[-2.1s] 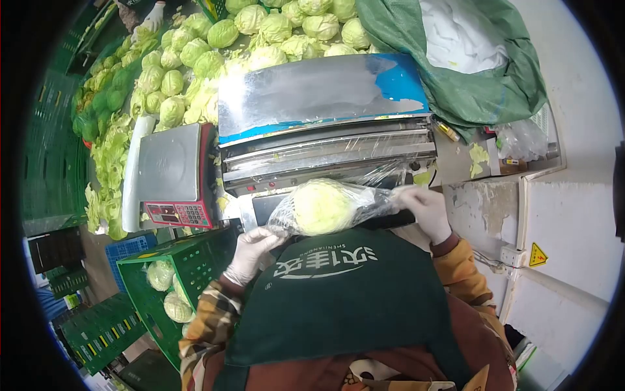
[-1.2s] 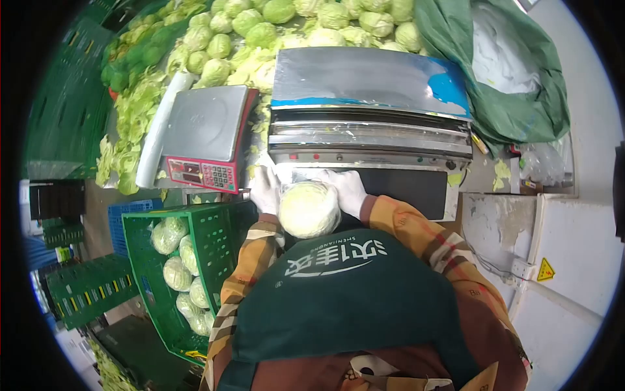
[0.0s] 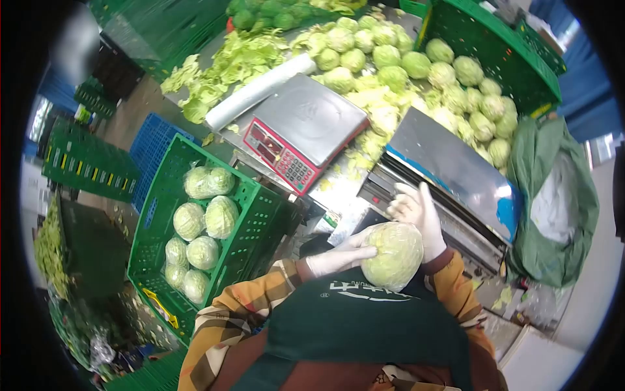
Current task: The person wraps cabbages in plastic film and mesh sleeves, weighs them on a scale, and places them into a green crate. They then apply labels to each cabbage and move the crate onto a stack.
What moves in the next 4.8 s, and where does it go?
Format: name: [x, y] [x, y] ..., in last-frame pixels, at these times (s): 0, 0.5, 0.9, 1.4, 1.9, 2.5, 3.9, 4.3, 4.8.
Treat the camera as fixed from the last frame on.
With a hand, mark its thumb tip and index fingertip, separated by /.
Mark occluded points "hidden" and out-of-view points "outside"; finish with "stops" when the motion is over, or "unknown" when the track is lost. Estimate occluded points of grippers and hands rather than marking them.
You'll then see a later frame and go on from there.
pale green cabbage: [393, 255] [309, 120] [289, 122] [297, 121] [172, 215] [207, 259] hidden hidden hidden
green cabbage: hidden hidden hidden hidden hidden hidden [384, 60] [369, 52] [312, 98]
left hand: [377, 246]/[391, 228] [326, 117]/[292, 101] [366, 125]/[322, 80] [328, 128]/[286, 101] [191, 221]/[159, 211] [204, 261]/[202, 254] [398, 56]/[367, 52] [382, 48]/[365, 34] [331, 105]/[333, 70]
right hand: [421, 185]/[397, 187] [420, 185]/[406, 178] [400, 184]/[388, 179] [384, 194]/[371, 192] [349, 195]/[339, 196] [311, 203]/[306, 205] [480, 176]/[475, 166] [482, 184]/[479, 176] [553, 217]/[551, 219]

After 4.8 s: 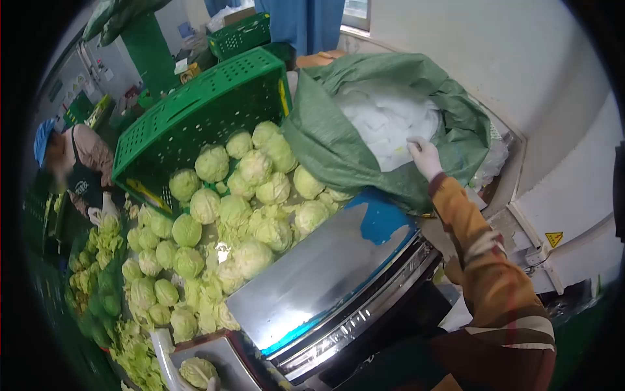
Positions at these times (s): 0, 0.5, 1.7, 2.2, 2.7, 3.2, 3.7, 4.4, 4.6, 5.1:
green cabbage: [198, 373] [201, 372] [201, 372] [201, 372] [200, 380] outside [287, 345] [321, 290] stops
white foam mesh sleeve: hidden hidden [333, 387] outside [205, 388] outside [290, 347] [320, 291] stops
clear plastic film: hidden hidden hidden hidden hidden hidden hidden [352, 324] [352, 323] [369, 337]
left hand: [210, 381]/[177, 367] [205, 376]/[172, 368] outside/[282, 390] outside outside/[196, 384] outside [255, 376]/[262, 348] [283, 354]/[270, 340] [285, 376]/[298, 353] [301, 387]/[303, 378]
right hand: [409, 143]/[409, 143] [405, 110]/[408, 102] [296, 383]/[296, 381] [231, 376]/[232, 376] [178, 378]/[175, 375] outside [290, 311]/[280, 318] [407, 276]/[393, 255] [423, 257]/[399, 268] [440, 274]/[431, 273]

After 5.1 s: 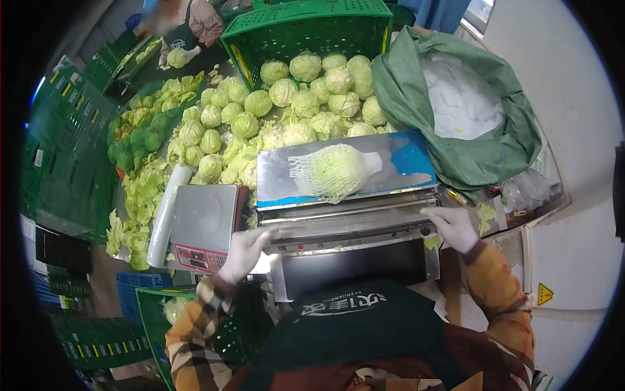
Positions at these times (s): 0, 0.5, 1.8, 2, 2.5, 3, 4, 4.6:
green cabbage: [337, 171] [336, 169] [332, 266] [308, 287] [295, 289] [287, 337] [235, 376] [235, 380]
white foam mesh sleeve: [335, 171] [336, 169] [332, 266] [308, 287] [295, 289] [287, 337] [235, 376] [235, 380]
clear plastic film: [347, 225] [338, 180] [345, 265] [324, 285] [292, 286] [280, 340] [231, 377] [217, 379]
long strip of labels: hidden hidden hidden hidden hidden hidden [227, 316] [270, 281]
left hand: [266, 234]/[273, 231] [326, 193]/[310, 144] [275, 267]/[277, 271] [242, 277]/[244, 283] [267, 258]/[267, 259] [278, 295]/[303, 293] [240, 377]/[218, 376] [272, 281]/[267, 280]
right hand: [432, 215]/[426, 211] [366, 190]/[362, 137] [399, 237]/[395, 240] [386, 258]/[386, 259] [299, 267]/[295, 263] [246, 351]/[228, 335] [222, 300]/[225, 304] [256, 277]/[258, 281]

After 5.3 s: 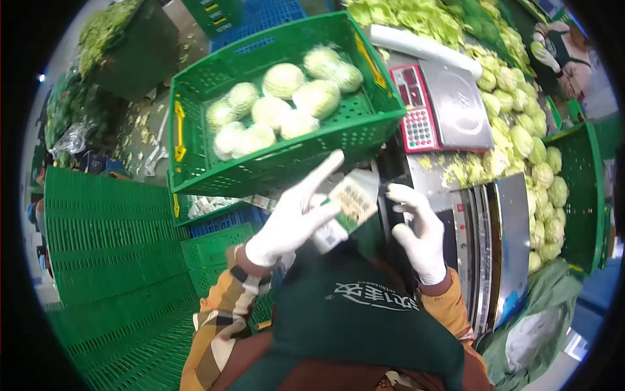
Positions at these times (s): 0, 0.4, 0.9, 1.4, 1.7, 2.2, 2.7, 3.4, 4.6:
long strip of labels: [344, 210] [211, 213] [120, 214] [144, 184] [156, 158] [146, 168] [173, 137] [164, 149] [162, 147]
green and white label: [344, 210] [214, 181] [225, 140] stops
green and white label: hidden hidden [136, 225] [162, 192] [173, 117] [222, 110] stops
green and white label: hidden hidden hidden hidden [162, 158] [152, 172] [173, 110] [279, 77] [279, 76]
green and white label: hidden hidden hidden hidden hidden hidden hidden [166, 155] [266, 109]
left hand: [337, 209]/[337, 163] [211, 212]/[210, 220] [122, 217]/[119, 204] [145, 179]/[146, 177] [155, 163]/[155, 178] [150, 175]/[152, 160] [175, 128]/[181, 133] [164, 151]/[168, 138] [162, 149]/[164, 135]
right hand: [391, 228]/[394, 197] [224, 153]/[229, 155] [221, 137]/[232, 119] [182, 144]/[186, 137] [174, 95]/[175, 99] [228, 98]/[240, 89] [179, 95]/[183, 95] [285, 83]/[276, 66] [271, 110]/[259, 101]

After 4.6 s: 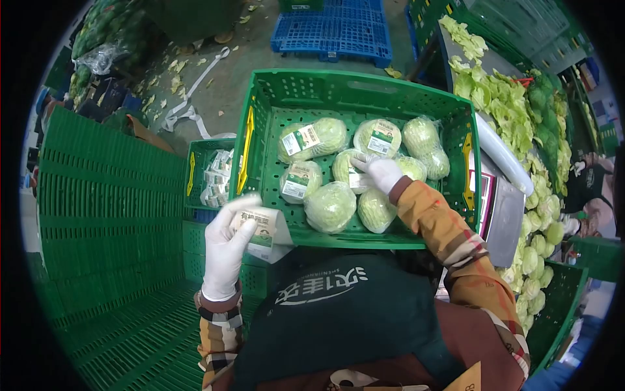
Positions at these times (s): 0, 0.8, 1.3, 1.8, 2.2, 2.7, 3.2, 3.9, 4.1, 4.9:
long strip of labels: [262, 233] [282, 222] [297, 247] [278, 255] [260, 257] [348, 246] [333, 222] [372, 226] [389, 223] [387, 204]
green and white label: [258, 233] [381, 213] stops
green and white label: hidden [275, 223] [293, 250] [337, 210] stops
green and white label: hidden hidden hidden [278, 253] [256, 258] [347, 242] [410, 177] stops
green and white label: hidden hidden hidden hidden hidden hidden [333, 218] [378, 228] [395, 221] [401, 192]
left hand: [254, 223]/[254, 196] [277, 220]/[273, 189] [293, 240]/[296, 222] [270, 253]/[267, 267] [250, 259]/[252, 234] [344, 230]/[329, 248] [325, 216]/[321, 181] [374, 213]/[377, 199] [381, 201]/[377, 202] [387, 187]/[383, 170]
right hand: [362, 175]/[353, 159] [383, 213]/[388, 198] [389, 214]/[384, 190] [346, 196]/[344, 193] [341, 220]/[340, 199] [365, 225]/[361, 215] [414, 176]/[424, 164] [405, 210]/[395, 172] [411, 209]/[404, 187] [394, 194]/[391, 180]

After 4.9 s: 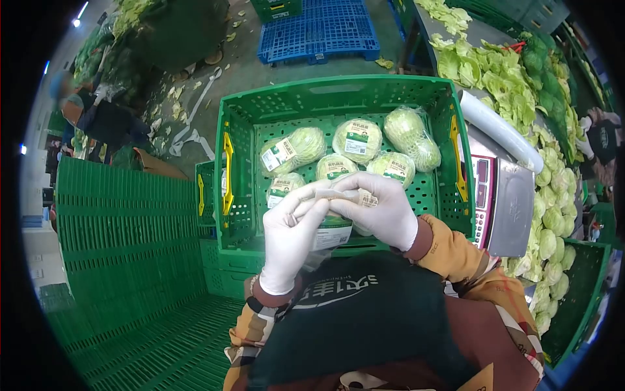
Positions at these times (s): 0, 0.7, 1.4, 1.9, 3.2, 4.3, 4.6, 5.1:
long strip of labels: [332, 217] [194, 241] [298, 303] [428, 296] [82, 305] stops
green and white label: [344, 203] [412, 133] [414, 129] [414, 144] stops
left hand: [325, 201]/[324, 182] [193, 266]/[167, 240] [276, 305]/[275, 277] [424, 283]/[406, 282] [84, 263]/[83, 265] [63, 287]/[64, 286] [57, 268]/[56, 269] [60, 256]/[56, 252]
right hand: [334, 207]/[333, 191] [409, 134]/[410, 119] [412, 139]/[400, 121] [526, 252]/[531, 239] [281, 227]/[277, 209] [226, 228]/[216, 208] [220, 226]/[215, 210] [206, 215]/[201, 201]

